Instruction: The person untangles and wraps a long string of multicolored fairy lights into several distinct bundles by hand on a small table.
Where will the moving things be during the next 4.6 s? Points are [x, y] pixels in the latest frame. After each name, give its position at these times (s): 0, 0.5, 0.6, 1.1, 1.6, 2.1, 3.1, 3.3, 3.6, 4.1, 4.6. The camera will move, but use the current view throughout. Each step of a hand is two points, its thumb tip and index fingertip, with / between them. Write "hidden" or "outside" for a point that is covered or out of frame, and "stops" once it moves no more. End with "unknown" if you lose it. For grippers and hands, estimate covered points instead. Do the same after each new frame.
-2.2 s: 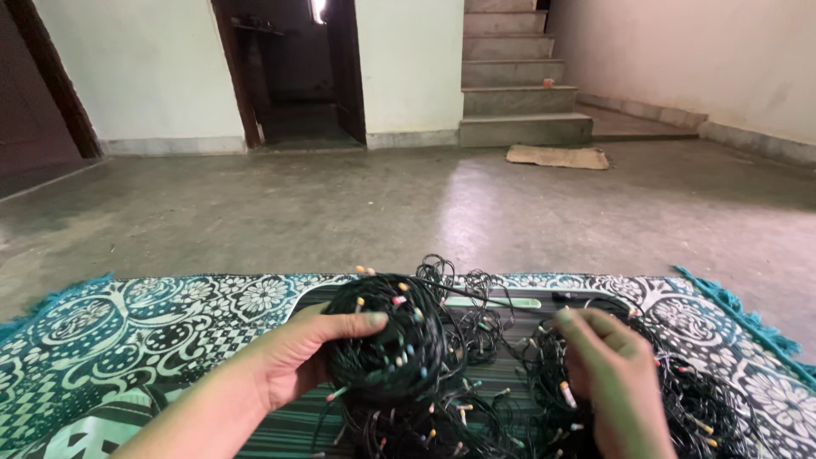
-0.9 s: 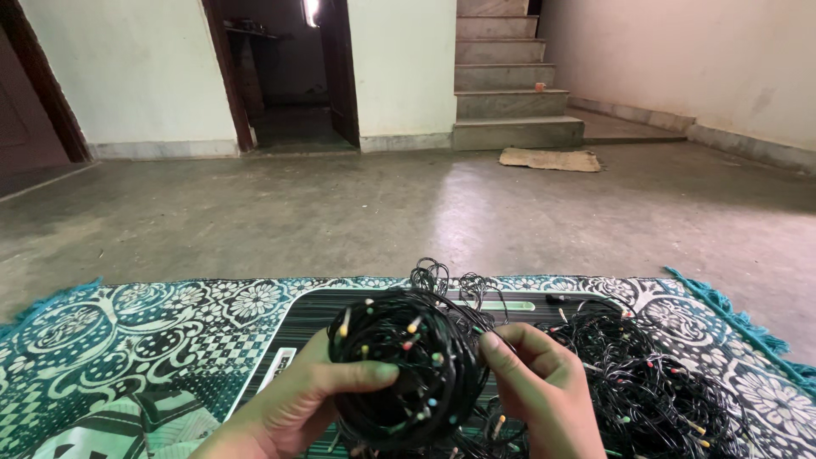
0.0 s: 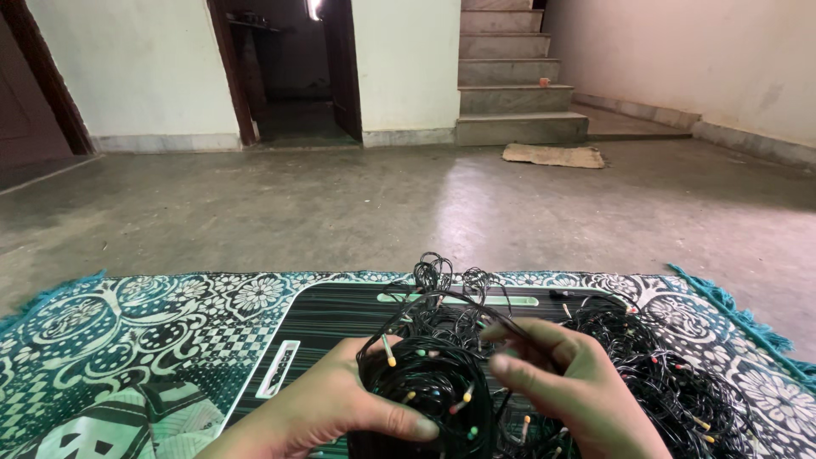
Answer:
coiled ball of fairy lights: [427, 398] [415, 392] [412, 388] [387, 341] [447, 342] [574, 305] [625, 338] [626, 310] [583, 309] [621, 302] [542, 343]
left hand: [427, 430]/[443, 371] [425, 398]/[425, 353] [425, 387]/[417, 356] [388, 317]/[385, 315] [444, 339]/[444, 313] [399, 348]/[424, 357] [118, 263]/[127, 271] [235, 347]/[257, 323] [438, 374]/[456, 294] [527, 436]/[534, 424] [474, 335]/[459, 354]
right hand: [499, 367]/[499, 342] [498, 363]/[496, 366] [490, 366]/[493, 371] [444, 442]/[416, 435] [505, 351]/[474, 302] [608, 305]/[575, 286] [650, 345]/[628, 287] [654, 314]/[645, 285] [604, 314]/[594, 277] [657, 300]/[627, 283] [562, 342]/[543, 319]

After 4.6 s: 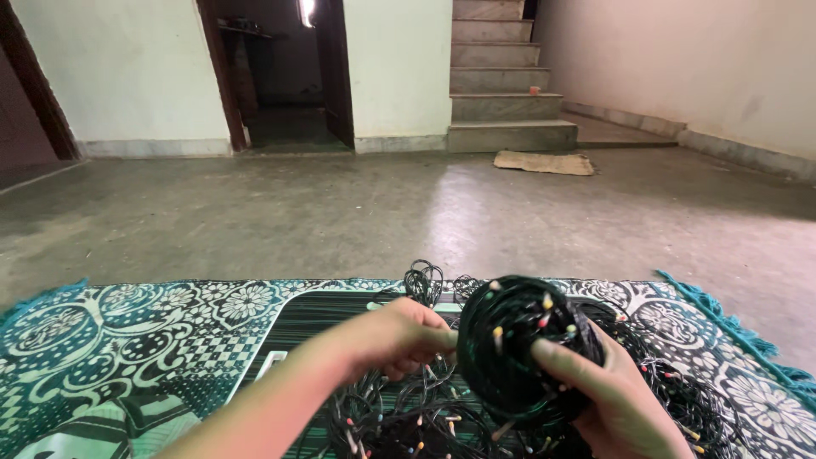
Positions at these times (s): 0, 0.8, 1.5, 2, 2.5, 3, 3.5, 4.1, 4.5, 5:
coiled ball of fairy lights: [527, 351] [533, 326] [501, 332] [521, 333] [519, 349] [543, 333] [552, 341] [505, 369] [489, 376] [455, 383]
left hand: [459, 343]/[444, 363] [535, 390]/[524, 410] [493, 383]/[501, 428] [492, 428]/[498, 456] [440, 374]/[431, 407] [409, 377]/[427, 423] [338, 381]/[345, 303] [442, 318]/[457, 322] [475, 324]/[479, 330] [452, 425]/[418, 325]
right hand: [546, 349]/[528, 326] [546, 334]/[551, 315] [540, 338]/[509, 323] [551, 335]/[522, 322] [527, 355]/[546, 299] [559, 330]/[573, 295] [553, 364]/[575, 286] [500, 407]/[511, 308] [483, 413]/[485, 335] [465, 419]/[466, 338]

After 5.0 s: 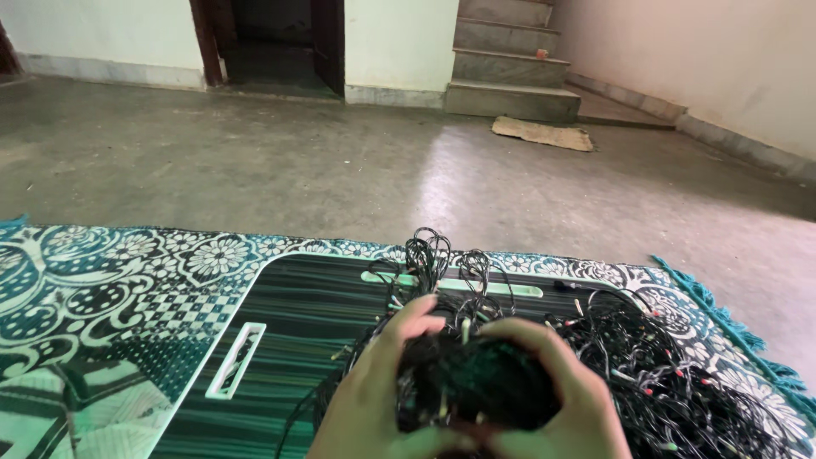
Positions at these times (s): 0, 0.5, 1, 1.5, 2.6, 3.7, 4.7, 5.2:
coiled ball of fairy lights: [474, 386] [437, 390] [423, 391] [421, 394] [418, 383] [581, 318] [476, 364] [447, 344]
left hand: [472, 441]/[431, 313] [433, 430]/[412, 345] [420, 428]/[397, 349] [415, 434]/[398, 348] [412, 422]/[399, 323] [289, 321]/[308, 359] [399, 392]/[406, 328] [403, 392]/[399, 319]
right hand: [482, 427]/[489, 331] [520, 348]/[490, 337] [530, 367]/[529, 341] [556, 356]/[542, 336] [550, 414]/[527, 392] [559, 359]/[580, 302] [486, 389]/[511, 285] [470, 387]/[492, 332]

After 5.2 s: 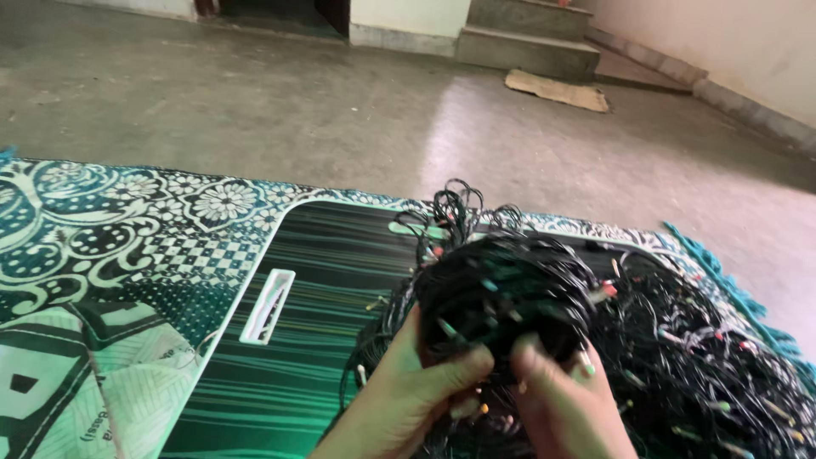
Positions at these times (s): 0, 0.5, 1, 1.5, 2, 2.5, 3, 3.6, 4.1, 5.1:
coiled ball of fairy lights: [504, 302] [549, 319] [581, 250] [555, 331] [542, 247] [519, 301] [481, 319] [412, 337] [453, 230] [467, 221]
left hand: [479, 349]/[449, 273] [552, 418]/[530, 276] [503, 405]/[481, 290] [540, 401]/[528, 282] [529, 284]/[508, 264] [514, 394]/[499, 287] [524, 306]/[463, 162] [448, 339]/[432, 286] [458, 209]/[433, 198] [483, 227]/[438, 167]
right hand: [524, 346]/[540, 293] [564, 340]/[550, 258] [644, 233]/[601, 209] [541, 362]/[516, 240] [570, 295]/[544, 239] [545, 335]/[536, 180] [517, 355]/[498, 280] [639, 205]/[603, 250] [578, 258]/[500, 245] [491, 251]/[476, 197]

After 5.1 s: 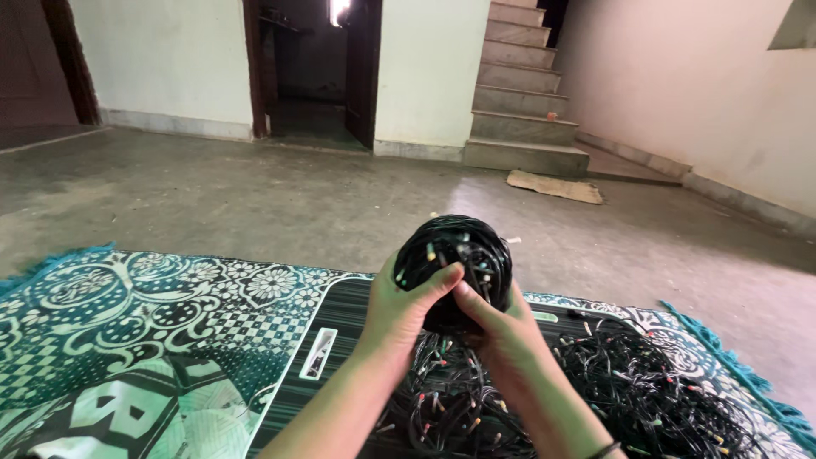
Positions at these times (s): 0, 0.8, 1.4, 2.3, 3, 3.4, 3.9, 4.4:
coiled ball of fairy lights: [454, 272] [407, 302] [455, 270] [445, 299] [474, 296] [451, 303] [443, 282] [463, 336]
left hand: [456, 269]/[439, 245] [412, 295]/[420, 270] [444, 256]/[435, 232] [452, 271]/[453, 278] [394, 242]/[389, 237] [458, 275]/[451, 286] [410, 265]/[434, 271] [474, 302]/[437, 221]
right hand: [464, 284]/[463, 262] [558, 277]/[534, 291] [461, 289]/[503, 247] [500, 278]/[489, 277] [487, 299]/[491, 311] [470, 290]/[474, 286] [485, 298]/[468, 319] [487, 295]/[477, 305]

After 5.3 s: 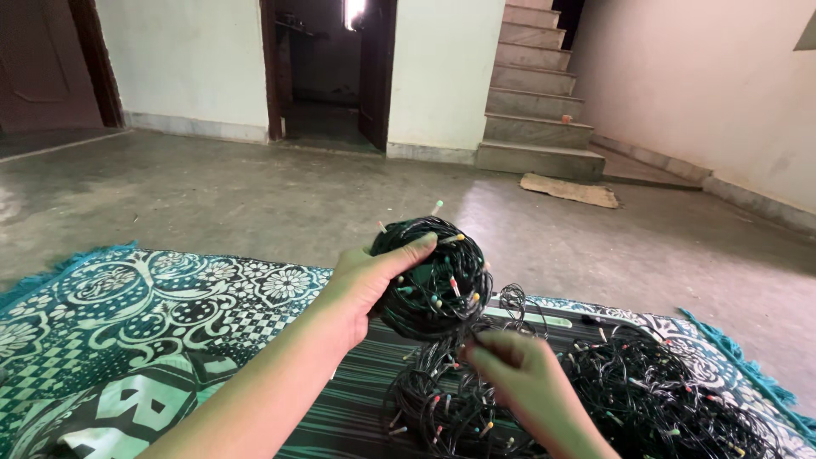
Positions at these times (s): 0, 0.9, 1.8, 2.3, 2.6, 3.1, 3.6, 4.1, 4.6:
coiled ball of fairy lights: [431, 278] [440, 288] [449, 364] [411, 341] [369, 333] [374, 345] [328, 332] [363, 335] [315, 325]
loose tangle of fairy lights: [453, 395] [453, 395] [453, 395] [453, 395] [470, 328] [458, 342] [480, 324] [483, 351] [491, 302]
left hand: [426, 243]/[428, 262] [437, 254]/[439, 252] [452, 358]/[469, 365] [394, 320]/[417, 323] [362, 314]/[388, 310] [329, 325]/[357, 314] [282, 327]/[311, 308] [307, 328]/[325, 305] [278, 312]/[300, 289]
right hand: [470, 357]/[465, 350] [444, 391]/[436, 382] [453, 324]/[454, 326] [527, 419]/[508, 407] [560, 304]/[547, 301] [476, 342]/[470, 321] [544, 317]/[503, 282] [551, 344]/[564, 345] [510, 257]/[506, 241]

